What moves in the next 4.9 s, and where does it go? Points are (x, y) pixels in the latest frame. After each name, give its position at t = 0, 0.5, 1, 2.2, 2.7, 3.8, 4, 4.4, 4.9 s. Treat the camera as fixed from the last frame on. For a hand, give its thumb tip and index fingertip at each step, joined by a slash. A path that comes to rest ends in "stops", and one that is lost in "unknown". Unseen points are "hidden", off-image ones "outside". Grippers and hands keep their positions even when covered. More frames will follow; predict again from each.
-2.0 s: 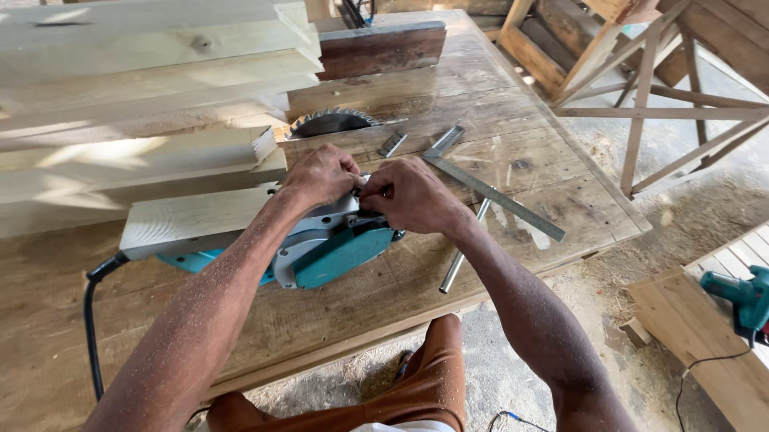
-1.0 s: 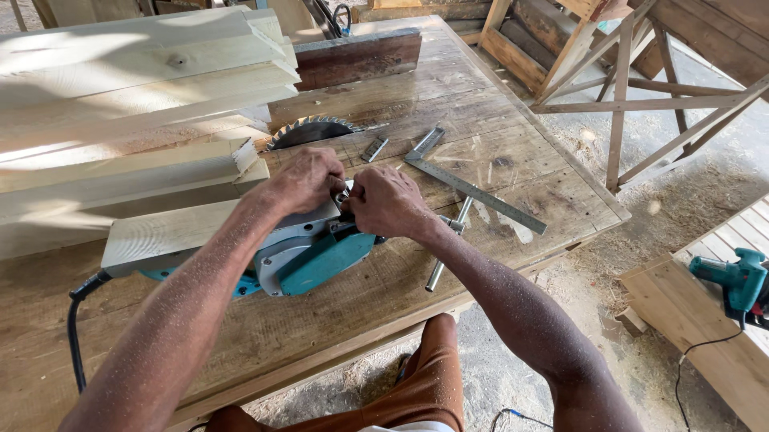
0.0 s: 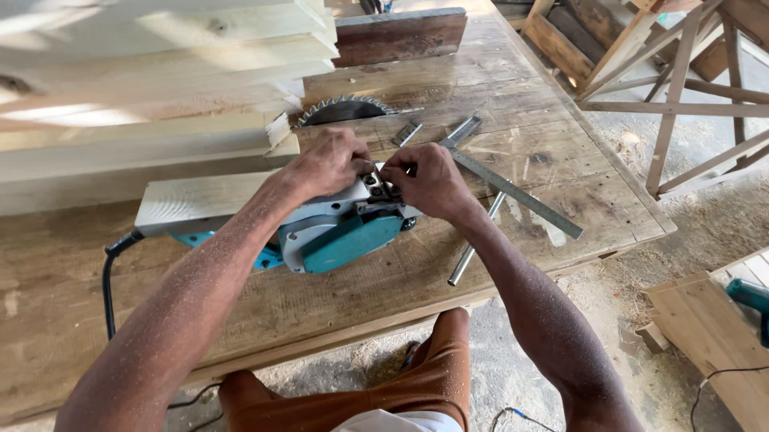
metal try square: (490, 178) (490, 178) (490, 178) (490, 178) (475, 164) (340, 161) (336, 164) (334, 160) (342, 159)
left hand: (371, 166)/(364, 165) (363, 165)/(365, 168) (363, 164)/(365, 167) (367, 161)/(361, 165) (329, 143)/(342, 142) (306, 157)/(301, 148) (310, 163)/(300, 150) (295, 160)/(288, 153) (298, 160)/(291, 150)
right hand: (385, 169)/(383, 171) (379, 174)/(386, 179) (379, 175)/(389, 179) (380, 183)/(384, 186) (481, 171)/(484, 170) (372, 160)/(369, 150) (367, 164)/(364, 155) (394, 146)/(392, 141) (384, 243)/(382, 213)

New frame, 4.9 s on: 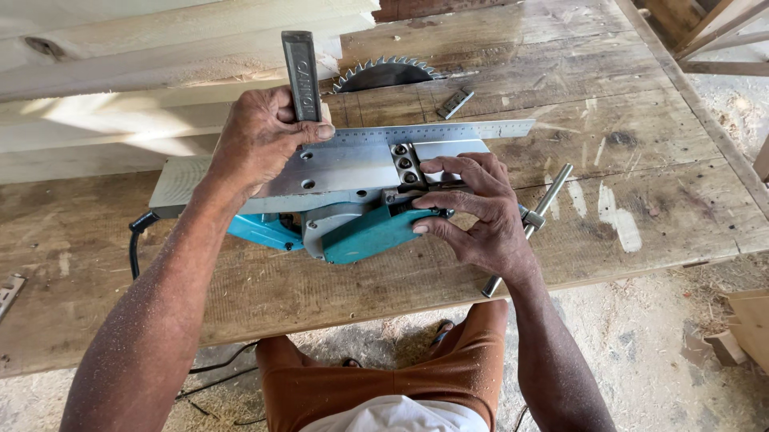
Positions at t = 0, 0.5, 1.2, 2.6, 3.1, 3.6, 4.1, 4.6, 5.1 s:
right hand: (416, 237)/(417, 202) (414, 238)/(409, 205) (414, 234)/(405, 205) (450, 136)/(446, 123) stops

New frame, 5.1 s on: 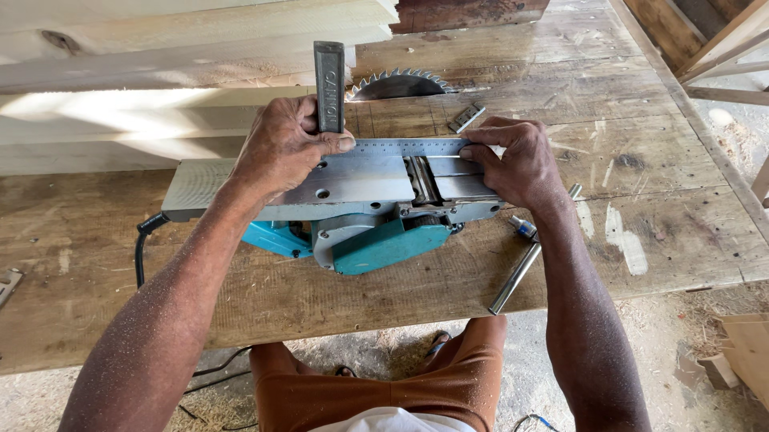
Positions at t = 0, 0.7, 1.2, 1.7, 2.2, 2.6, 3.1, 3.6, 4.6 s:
metal try square: (389, 148) (391, 149) (391, 149) (395, 178) (397, 184) (397, 184) (399, 186) (403, 191) (408, 183)
left hand: (347, 146)/(337, 133) (350, 147)/(337, 140) (348, 148)/(334, 143) (352, 179)/(340, 168) (354, 183)/(343, 171) (356, 186)/(345, 173) (359, 186)/(346, 174) (359, 188)/(348, 176) (357, 187)/(341, 177)
right hand: (468, 151)/(462, 138) (469, 153)/(461, 138) (468, 153)/(461, 137) (480, 182)/(476, 164) (479, 187)/(477, 167) (481, 188)/(476, 170) (469, 195)/(468, 169) (469, 191)/(466, 175) (424, 248)/(427, 222)

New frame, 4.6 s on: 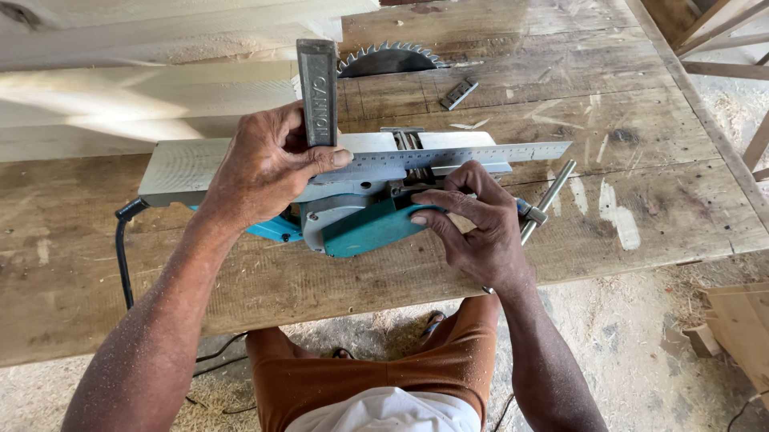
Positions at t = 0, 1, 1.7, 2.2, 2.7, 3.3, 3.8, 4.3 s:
metal try square: (394, 160) (388, 161) (386, 154) (375, 121) stops
left hand: (341, 165)/(324, 155) (342, 164)/(329, 150) (335, 149)/(321, 141) (326, 117)/(317, 104) (327, 120)/(318, 108) stops
right hand: (413, 226)/(415, 199) (411, 223)/(413, 197) (411, 220)/(416, 195) (411, 220)/(416, 196) (411, 222)/(414, 197) (412, 221)/(410, 197) (410, 221)/(413, 198) (456, 130)/(460, 108)

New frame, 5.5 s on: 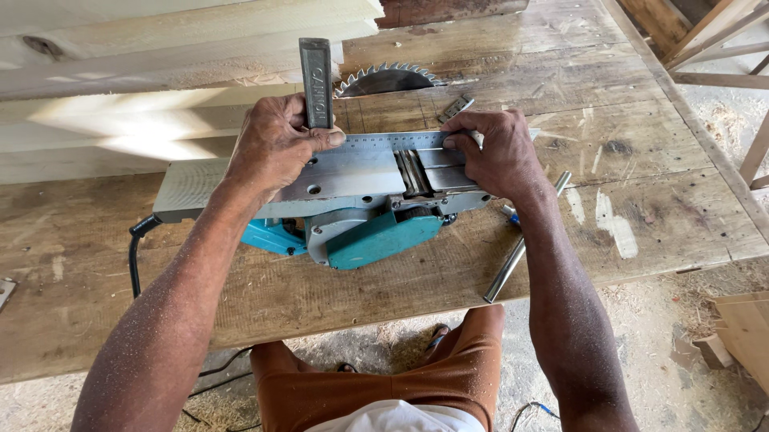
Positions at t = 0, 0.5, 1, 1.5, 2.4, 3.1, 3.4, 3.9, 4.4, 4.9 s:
metal try square: (380, 142) (379, 138) (382, 139) (381, 140) (386, 168) (389, 171) (390, 171) (390, 171) (388, 172) (380, 143)
left hand: (338, 140)/(331, 131) (334, 138)/(325, 127) (336, 138)/(326, 127) (336, 139)/(327, 129) (339, 171)/(330, 154) (342, 173)/(331, 162) (344, 174)/(331, 164) (344, 173)/(333, 160) (341, 172)/(332, 160) (333, 137)/(327, 119)
right hand: (449, 137)/(442, 130) (436, 186)/(436, 176) (416, 240)/(417, 209) (416, 240)/(418, 211) (414, 230)/(419, 205) stops

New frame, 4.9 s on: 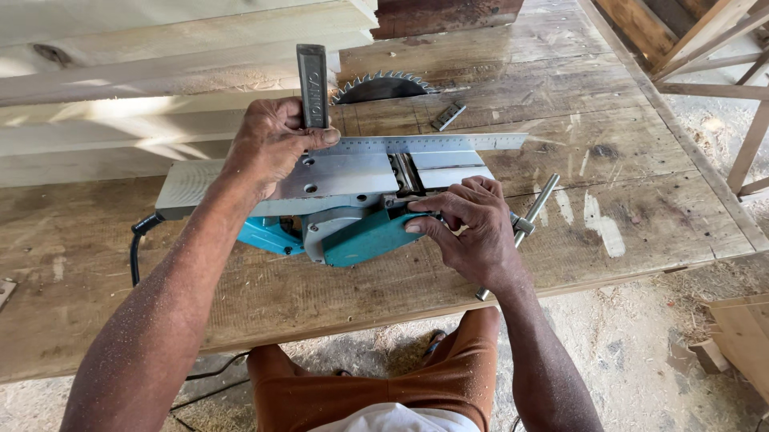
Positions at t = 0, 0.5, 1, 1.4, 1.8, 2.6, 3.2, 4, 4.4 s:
metal try square: (376, 145) (377, 145) (377, 145) (377, 145) (378, 145) (376, 143) (502, 97) (570, 73) (570, 73)
steel T-handle socket wrench: (523, 227) (523, 227) (523, 227) (523, 227) (523, 227) (523, 227) (523, 227) (509, 196) (530, 196)
left hand: (331, 140)/(325, 123) (332, 142)/(325, 129) (333, 142)/(326, 129) (332, 142)/(325, 132) (332, 142)/(327, 130) (333, 138)/(327, 122) (347, 144)/(348, 139) (512, 133)/(516, 113) (446, 168)/(453, 152)
right hand: (408, 230)/(413, 208) (408, 232)/(411, 207) (408, 232)/(408, 209) (408, 232)/(412, 206) (408, 232)/(411, 207) (421, 208)/(426, 187) (562, 126)/(567, 113) (486, 208)/(514, 198) (517, 207)/(529, 205)

